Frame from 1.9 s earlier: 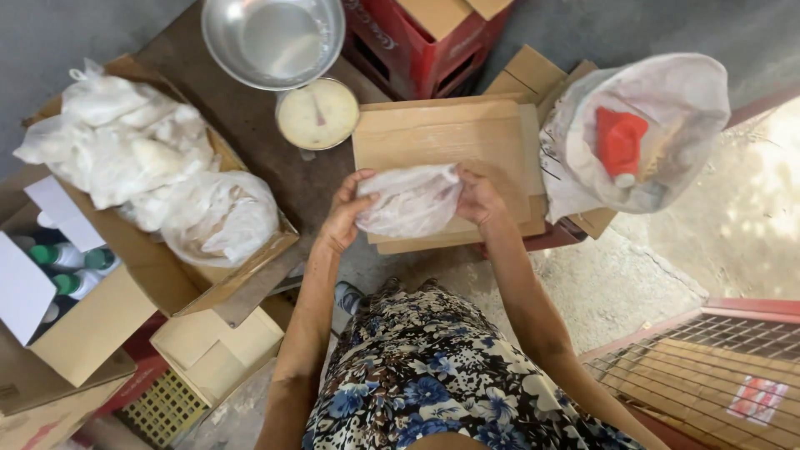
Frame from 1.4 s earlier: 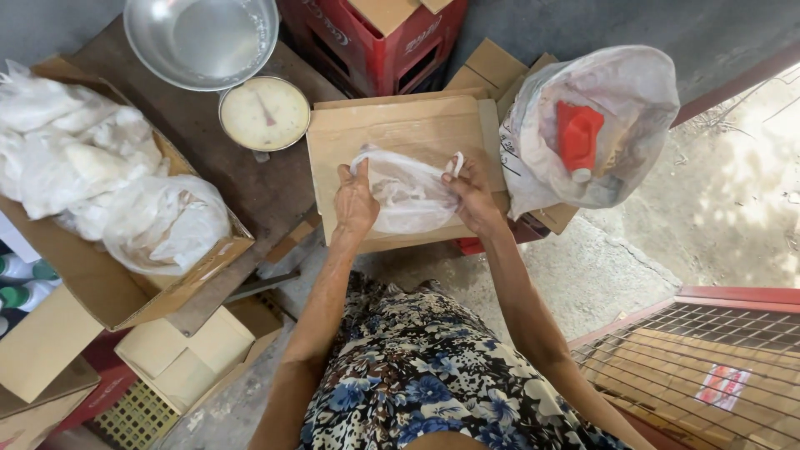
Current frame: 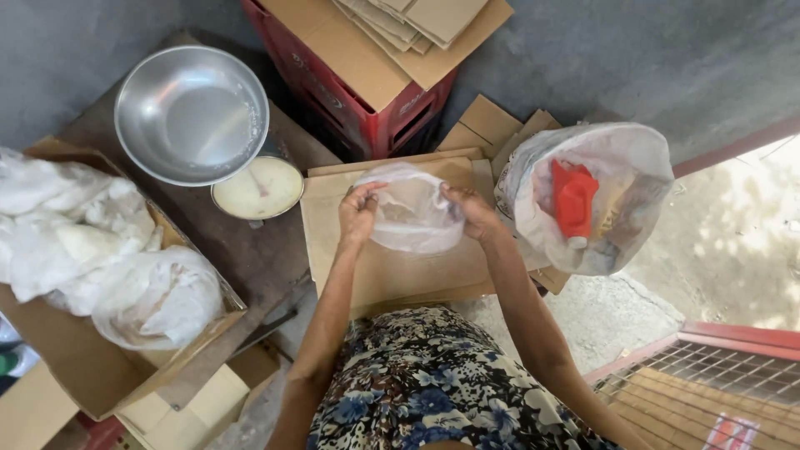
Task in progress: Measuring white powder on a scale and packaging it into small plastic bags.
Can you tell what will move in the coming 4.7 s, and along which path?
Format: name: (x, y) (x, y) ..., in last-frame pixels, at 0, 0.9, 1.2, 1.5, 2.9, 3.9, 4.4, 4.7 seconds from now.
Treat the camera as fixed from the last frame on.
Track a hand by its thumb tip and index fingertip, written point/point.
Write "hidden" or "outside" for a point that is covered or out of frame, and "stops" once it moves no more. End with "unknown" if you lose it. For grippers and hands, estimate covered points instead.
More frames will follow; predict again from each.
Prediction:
translucent white plastic bag: (410, 210) (89, 104) (127, 133) (119, 141) (150, 120) (300, 152) stops
red plastic scoop: (574, 200) (574, 200) (574, 200) (574, 200) (574, 200) (561, 201) (604, 208) (604, 213)
large white woven sack: (590, 198) (590, 198) (590, 198) (590, 198) (590, 198) (590, 198) (574, 202) (588, 190)
left hand: (376, 198)/(384, 186) (85, 151)/(17, 121) (120, 173)/(80, 138) (129, 171)/(77, 145) (154, 175)/(137, 148) (489, 204)/(485, 179) (521, 234)/(497, 213) (547, 211)/(542, 201)
right hand: (443, 187)/(439, 192) (168, 45)/(147, 10) (199, 98)/(194, 82) (167, 104)/(181, 112) (211, 143)/(198, 133) (561, 222)/(574, 215) (617, 215)/(624, 209) (618, 222)/(621, 220)

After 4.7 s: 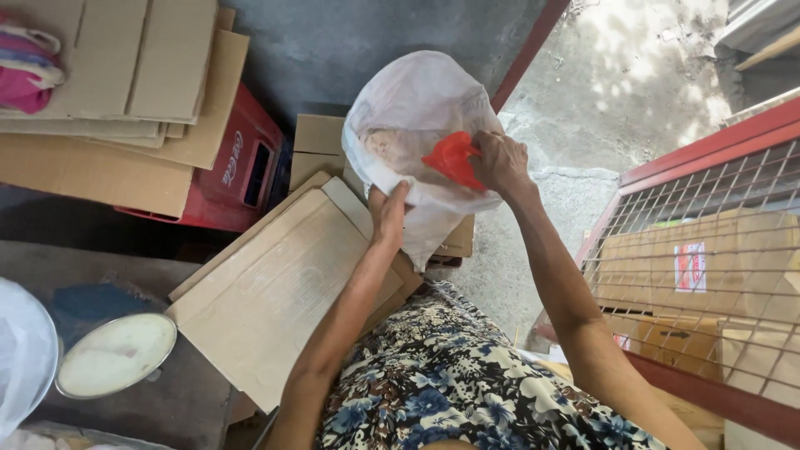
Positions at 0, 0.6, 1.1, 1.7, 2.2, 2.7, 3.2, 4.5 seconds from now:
red plastic scoop: (456, 159) (459, 180) (461, 188) (440, 197) (416, 191) (433, 165) (424, 174) (424, 168)
large white woven sack: (422, 150) (437, 154) (442, 168) (443, 166) (439, 166) (438, 167) (440, 169) (433, 163)
left hand: (406, 186)/(400, 177) (417, 221)/(406, 199) (409, 232)/(401, 224) (376, 207)/(374, 197) (373, 206)/(372, 200) (351, 171)/(351, 164) (388, 172)/(360, 147) (349, 146)/(349, 128)
right hand: (474, 159)/(477, 154) (480, 162)/(473, 161) (486, 183)/(477, 181) (450, 211)/(456, 194) (416, 204)/(424, 188) (437, 177)/(449, 166) (430, 184)/(441, 172) (438, 182)/(452, 176)

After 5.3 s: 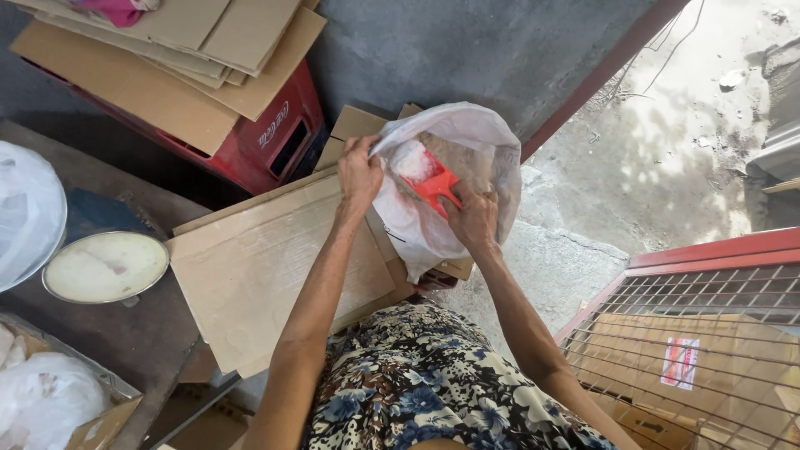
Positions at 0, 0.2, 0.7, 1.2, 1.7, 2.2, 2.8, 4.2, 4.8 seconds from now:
translucent white plastic bag: (28, 212) (28, 212) (28, 212) (28, 212) (28, 212) (28, 212) (28, 212) outside outside
red plastic scoop: (430, 180) (442, 183) (449, 187) (453, 189) (452, 195) (421, 190) (172, 248) outside outside
large white woven sack: (446, 184) (443, 180) (440, 178) (430, 185) stops
left hand: (373, 156)/(378, 137) (371, 150)/(370, 130) (368, 149)/(360, 130) (388, 167)/(384, 171) (384, 181)/(383, 177) (290, 208)/(271, 177) outside outside outside
right hand: (439, 198)/(452, 194) (449, 202)/(464, 198) (457, 206)/(474, 207) (463, 206)/(479, 205) (460, 210)/(476, 208) (440, 205)/(455, 201) (201, 250)/(209, 238) outside outside

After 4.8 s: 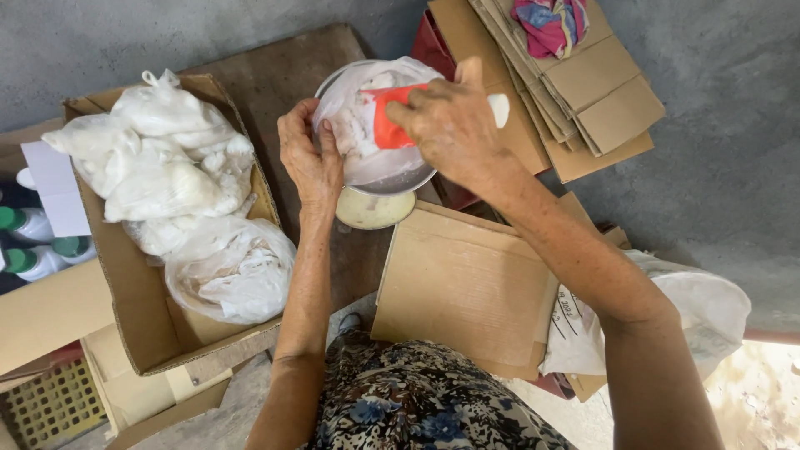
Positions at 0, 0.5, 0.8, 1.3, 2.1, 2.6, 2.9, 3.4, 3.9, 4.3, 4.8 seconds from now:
translucent white plastic bag: (372, 122) (374, 127) (377, 124) (384, 118) (428, 122) stops
red plastic scoop: (400, 116) (418, 115) (426, 116) (452, 121) (645, 281) (655, 340) (642, 316) (622, 280) (615, 265) (632, 277) (630, 279)
large white woven sack: (688, 315) (688, 315) (688, 315) (688, 315) (688, 315) (688, 315) (683, 306) (639, 292) (655, 294) stops
left hand: (323, 123)/(313, 104) (326, 125)/(317, 107) (329, 123)/(320, 106) (339, 128)/(328, 108) (440, 174)/(427, 153) (598, 294)/(609, 282) (655, 300)/(671, 284) (633, 251)/(636, 240) (645, 262)/(643, 254) stops
right hand: (403, 110)/(402, 117) (442, 107)/(432, 115) (448, 116)/(440, 122) (471, 127)/(470, 123) (678, 307)/(695, 306) (662, 356)/(682, 351) (653, 327)/(668, 329) (622, 290)/(633, 292) (613, 267)/(623, 272) (632, 290)/(641, 294) (624, 292)/(631, 290)

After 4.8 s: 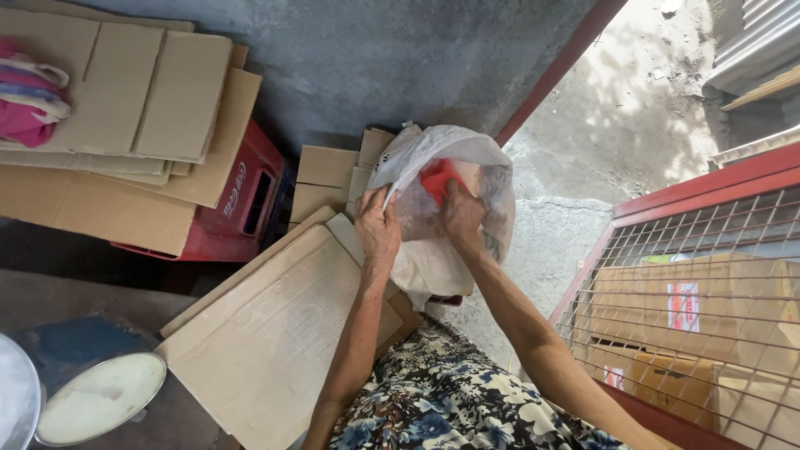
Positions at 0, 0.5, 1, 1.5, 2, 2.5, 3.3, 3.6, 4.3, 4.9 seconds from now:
translucent white plastic bag: (14, 390) (14, 390) (14, 390) (14, 390) (14, 390) (14, 390) (14, 390) outside (2, 372) (28, 355)
red plastic scoop: (439, 180) (424, 192) (465, 226) (429, 219) (462, 217) (472, 217) (131, 350) outside outside outside
large white woven sack: (441, 206) (443, 207) (450, 206) (460, 204) (453, 199) (449, 200) (418, 238) stops
left hand: (393, 195)/(390, 183) (400, 199)/(397, 190) (396, 214)/(374, 197) (406, 204)/(394, 193) (396, 205)/(370, 190) (378, 232)/(353, 218) outside outside outside outside
right hand: (445, 195)/(448, 188) (425, 195)/(433, 188) (479, 231)/(484, 222) (442, 225)/(448, 218) (481, 233)/(493, 227) (504, 230)/(513, 223) (166, 339)/(153, 319) outside outside outside

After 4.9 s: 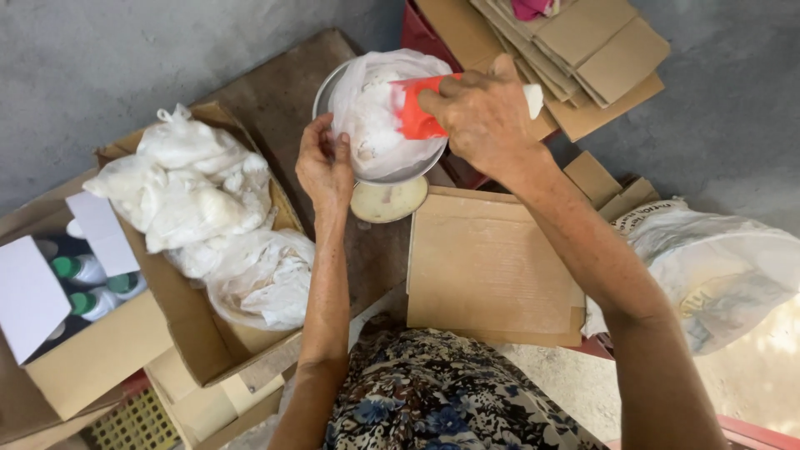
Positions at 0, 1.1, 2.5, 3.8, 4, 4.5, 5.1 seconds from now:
translucent white plastic bag: (385, 115) (351, 73) stops
red plastic scoop: (428, 108) (674, 274) (705, 278) (738, 267) (718, 270) (697, 239) (687, 275)
large white woven sack: (706, 278) (706, 278) (736, 278) (749, 279) (745, 273) (787, 289) (716, 289)
left hand: (344, 135)/(327, 116) (428, 180)/(420, 163) (651, 296)/(655, 268) (659, 293)/(662, 265) (691, 285)/(683, 276) (725, 250)/(721, 250) (543, 241)/(557, 225)
right hand: (450, 105)/(442, 107) (693, 298)/(706, 296) (712, 293)/(719, 284) (736, 298)/(741, 283) (734, 286)/(728, 274) (760, 277)/(729, 253) (632, 215)/(639, 197)

